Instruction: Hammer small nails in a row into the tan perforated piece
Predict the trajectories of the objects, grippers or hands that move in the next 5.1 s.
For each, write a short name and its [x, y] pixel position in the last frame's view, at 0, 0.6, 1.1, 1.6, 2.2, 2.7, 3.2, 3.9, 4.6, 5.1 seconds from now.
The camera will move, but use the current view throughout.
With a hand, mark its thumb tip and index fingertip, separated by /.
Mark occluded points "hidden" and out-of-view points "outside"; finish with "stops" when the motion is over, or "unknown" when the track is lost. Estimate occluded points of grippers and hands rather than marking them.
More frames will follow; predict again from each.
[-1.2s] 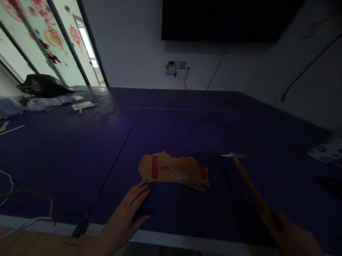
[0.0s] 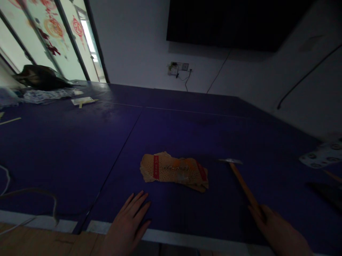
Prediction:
left hand: [147, 221]/[152, 204] [154, 217]/[159, 204] [174, 201]/[178, 199] [173, 187]/[178, 185] [175, 189]/[181, 187] [175, 190]/[181, 187] [174, 189]/[180, 186] [175, 188]/[180, 186] [170, 186]/[177, 183] [168, 183]/[175, 180]
right hand: [253, 211]/[253, 216] [238, 187]/[237, 186] unknown

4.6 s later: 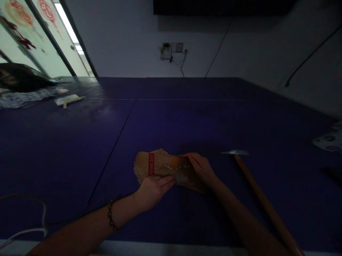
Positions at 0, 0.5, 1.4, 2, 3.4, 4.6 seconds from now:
tan perforated cardboard piece with red stripes: [170, 169] [173, 168] [179, 168] [181, 170] [193, 158] [200, 156]
hammer with wooden handle: [257, 192] [257, 192] [257, 192] [257, 192] [257, 192] [261, 184]
left hand: [167, 187]/[175, 182] [166, 183]/[174, 179] [170, 182]/[170, 165] [175, 202]/[174, 171] [187, 154]/[188, 157] [196, 160]/[194, 147]
right hand: [189, 157]/[182, 158] [186, 162]/[182, 158] [191, 173]/[189, 171] [192, 187]/[189, 182] [201, 163]/[201, 158] [229, 152]/[232, 150]

